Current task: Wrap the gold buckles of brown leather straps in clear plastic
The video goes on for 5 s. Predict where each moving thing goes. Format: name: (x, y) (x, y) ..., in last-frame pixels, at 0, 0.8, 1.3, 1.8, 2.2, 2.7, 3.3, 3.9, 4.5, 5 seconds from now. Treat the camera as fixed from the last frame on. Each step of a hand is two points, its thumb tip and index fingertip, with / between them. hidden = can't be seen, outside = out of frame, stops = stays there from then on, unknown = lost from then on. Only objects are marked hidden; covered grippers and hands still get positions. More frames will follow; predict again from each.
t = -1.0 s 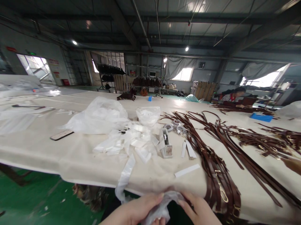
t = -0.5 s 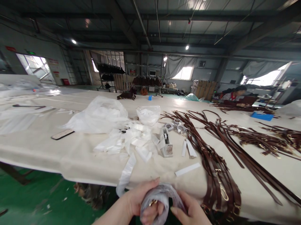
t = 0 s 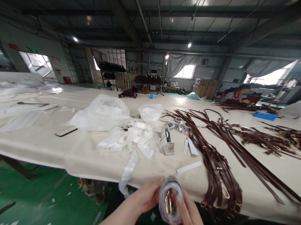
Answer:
coiled brown strap in clear plastic: (171, 200) (170, 208) outside outside outside outside outside outside outside outside
white paper strip: (189, 167) (189, 167) (189, 167) (189, 167) (202, 178) outside (178, 224) outside outside (181, 222)
left hand: (165, 176)/(172, 188) (162, 183)/(165, 195) outside (175, 224)/outside (172, 218)/outside (175, 218)/outside (173, 218)/outside outside outside outside

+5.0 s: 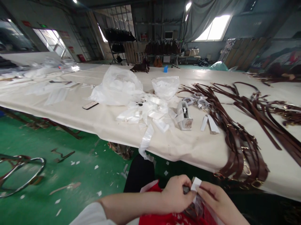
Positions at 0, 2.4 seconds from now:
coiled brown strap in clear plastic: (195, 204) (183, 167)
white paper strip: (196, 186) (177, 168)
left hand: (194, 194)/(191, 192) (181, 165)/(178, 163)
right hand: (196, 187)/(193, 194) (197, 131)/(196, 135)

